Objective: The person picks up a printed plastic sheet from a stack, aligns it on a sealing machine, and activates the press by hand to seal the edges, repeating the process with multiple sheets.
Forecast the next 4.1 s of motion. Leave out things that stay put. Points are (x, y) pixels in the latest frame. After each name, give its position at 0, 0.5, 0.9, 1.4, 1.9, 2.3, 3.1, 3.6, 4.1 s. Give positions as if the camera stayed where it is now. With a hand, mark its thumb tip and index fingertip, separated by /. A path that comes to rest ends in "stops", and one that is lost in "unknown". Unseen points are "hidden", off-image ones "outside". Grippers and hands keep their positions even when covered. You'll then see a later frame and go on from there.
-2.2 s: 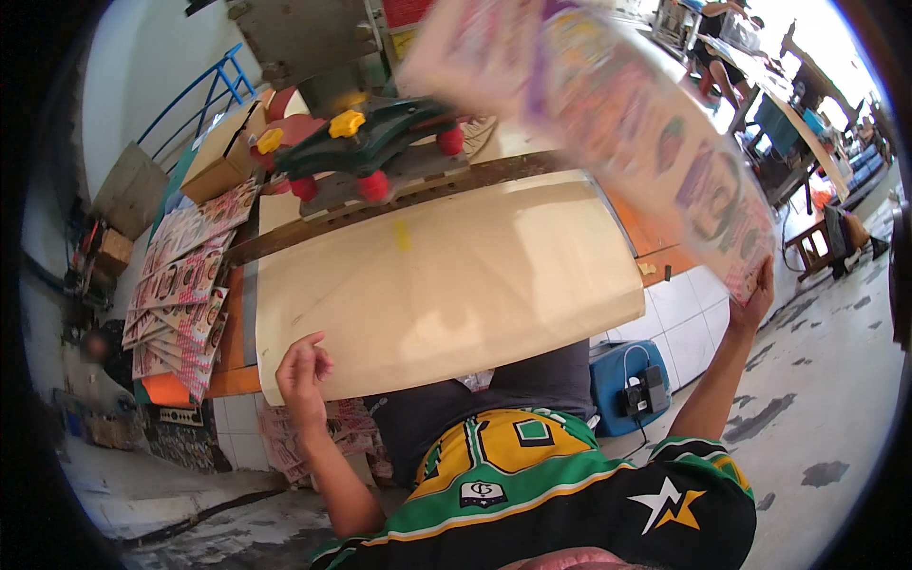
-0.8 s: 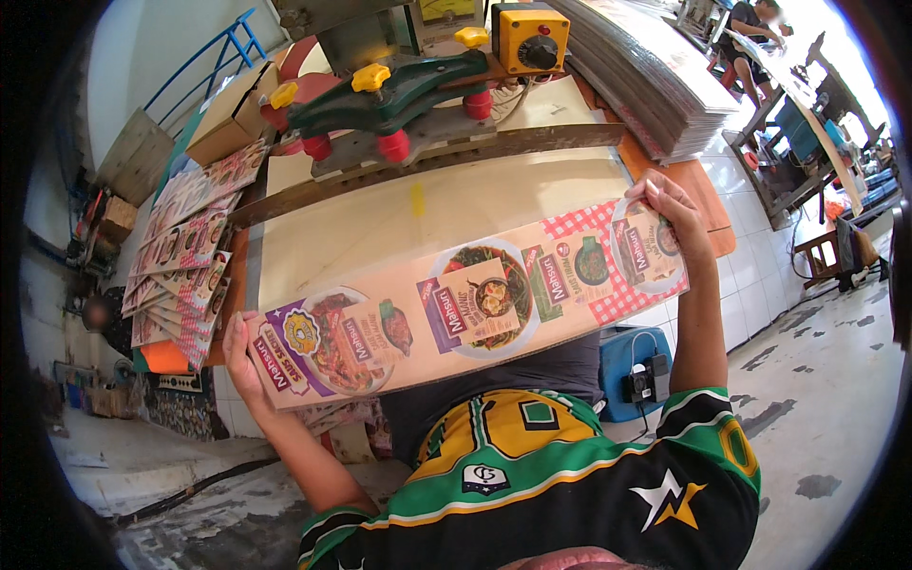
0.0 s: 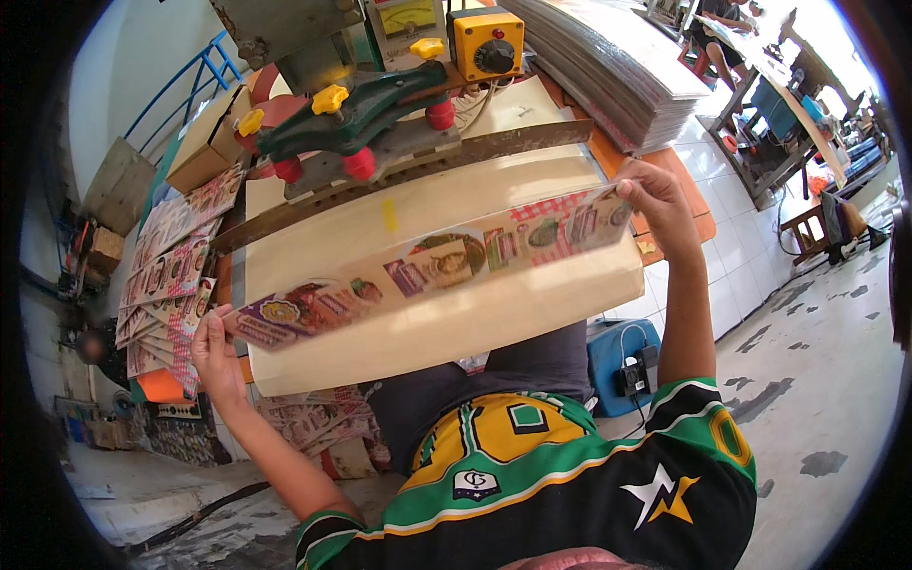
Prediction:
long printed plastic sauce-advert sheet: (442, 265) (443, 257) (435, 259) (422, 217) stops
left hand: (212, 319)/(224, 309) (236, 320)/(249, 313) (265, 310)/(263, 298) (262, 268)/(266, 254) stops
right hand: (620, 184)/(612, 192) (618, 193)/(603, 203) (588, 207)/(586, 203) (562, 177)/(559, 169) stops

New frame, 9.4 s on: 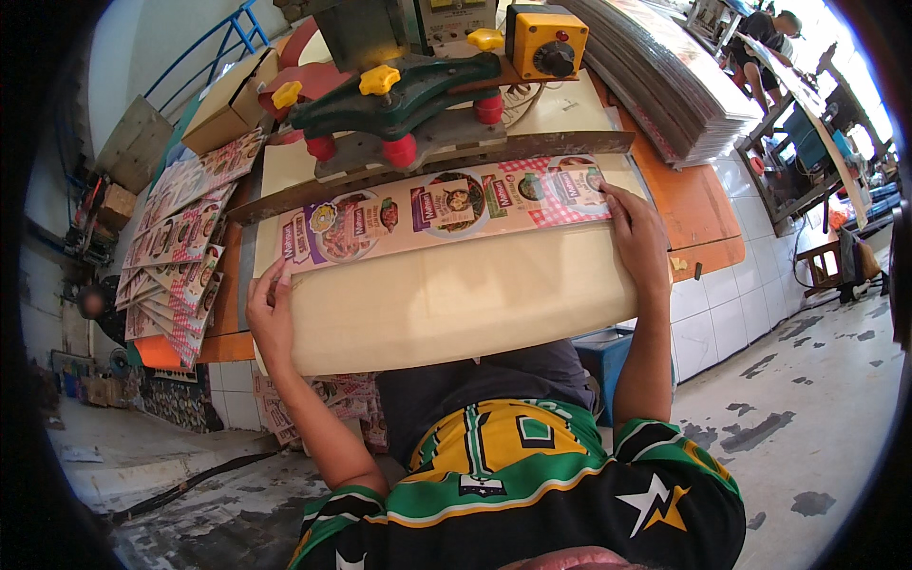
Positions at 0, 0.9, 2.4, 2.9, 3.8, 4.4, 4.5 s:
left hand: (284, 275)/(279, 258) (288, 270)/(280, 253) (281, 235)/(279, 223) (275, 233)/(269, 219) (268, 245)/(253, 225) (254, 250)/(217, 230) (253, 250)/(219, 231)
right hand: (613, 199)/(608, 187) (613, 199)/(609, 185) (594, 178)/(592, 163) (601, 177)/(598, 163) (626, 185)/(634, 143) (640, 188)/(625, 172) (637, 188)/(622, 172)

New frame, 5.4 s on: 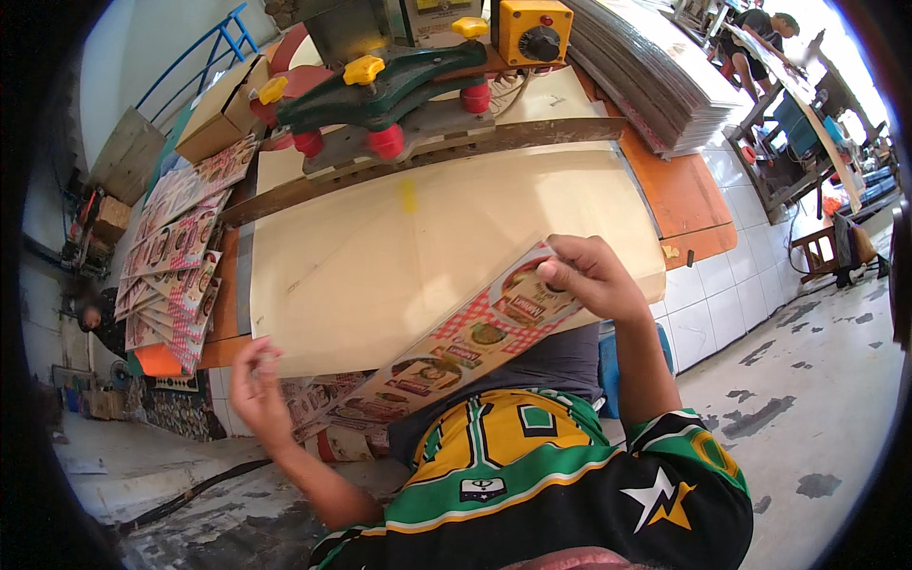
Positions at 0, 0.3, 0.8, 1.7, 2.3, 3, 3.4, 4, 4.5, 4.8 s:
long printed plastic sauce-advert sheet: (435, 363) (426, 374) (439, 375) (453, 380) (456, 384) (477, 362) (669, 322) (696, 235) (660, 220) (622, 224)
left hand: (272, 356)/(268, 340) (431, 307)/(417, 279) (484, 283)/(469, 274) (476, 319)/(460, 321) (458, 349)/(452, 353) (273, 351)/(296, 360) (141, 442)/(146, 447) (221, 414)/(218, 412) (228, 509)/(230, 461) (180, 540)/(190, 513)
right hand: (542, 268)/(539, 273) (505, 287)/(512, 285) (493, 316)/(504, 304) (489, 357)/(493, 340) (488, 375)/(489, 359) (565, 315)/(571, 305) (814, 214)/(806, 199) (812, 225)/(801, 208) (788, 212)/(776, 197) (785, 205)/(773, 186)

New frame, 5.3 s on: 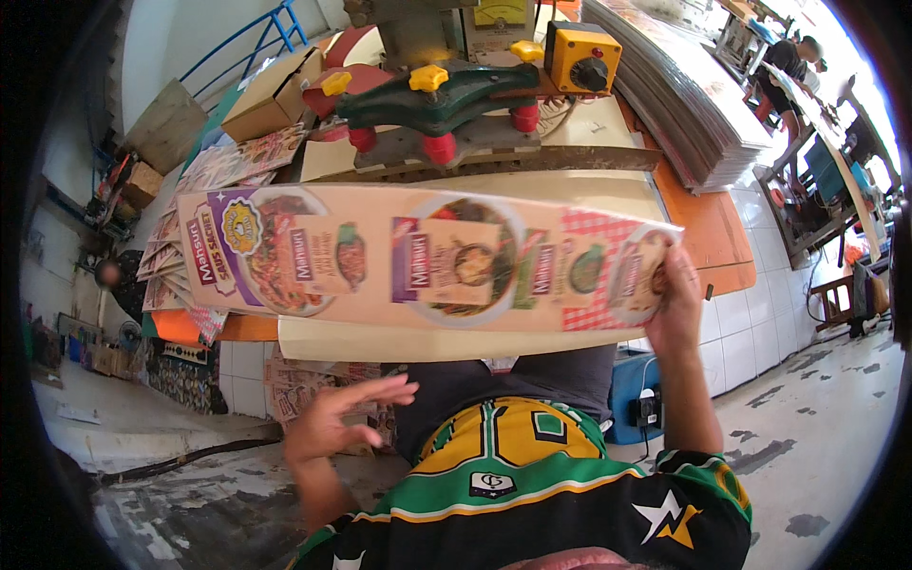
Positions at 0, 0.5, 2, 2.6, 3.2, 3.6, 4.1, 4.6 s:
long printed plastic sauce-advert sheet: (445, 259) (326, 307) hidden hidden hidden hidden hidden hidden
left hand: (384, 447)/(398, 379) (312, 347)/(315, 323) (390, 291)/(360, 245) (385, 290)/(371, 255) unknown
right hand: (677, 249)/(653, 234) (536, 341)/(520, 334) (714, 195)/(715, 178) (771, 144)/(768, 141) (772, 132)/(777, 152) (767, 132)/(768, 148) (766, 133)/(767, 152) (790, 137)/(781, 145)

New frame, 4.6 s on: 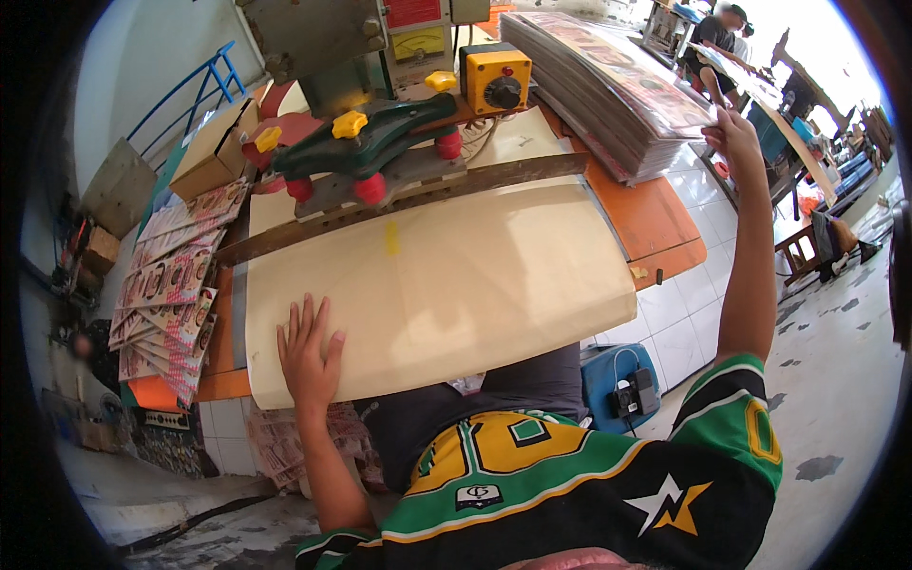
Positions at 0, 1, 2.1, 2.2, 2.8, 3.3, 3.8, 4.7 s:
long printed plastic sauce-advert sheet: (630, 71) (722, 130) (469, 320) (473, 328) (464, 325) (448, 289) (429, 256) (419, 243)
left hand: (341, 333)/(326, 302) (338, 333)/(324, 305) (221, 347)/(236, 333) (220, 348)/(238, 344) (238, 341)/(255, 342) (257, 349)/(260, 349) (265, 305)/(263, 288) (262, 283)/(262, 278)
right hand: (718, 107)/(710, 117) (795, 258)/(784, 238) (651, 205)/(628, 203) (648, 207)/(627, 207) (629, 221)/(615, 229) (608, 243)/(601, 247) (571, 217)/(567, 205) (558, 206)/(554, 198)

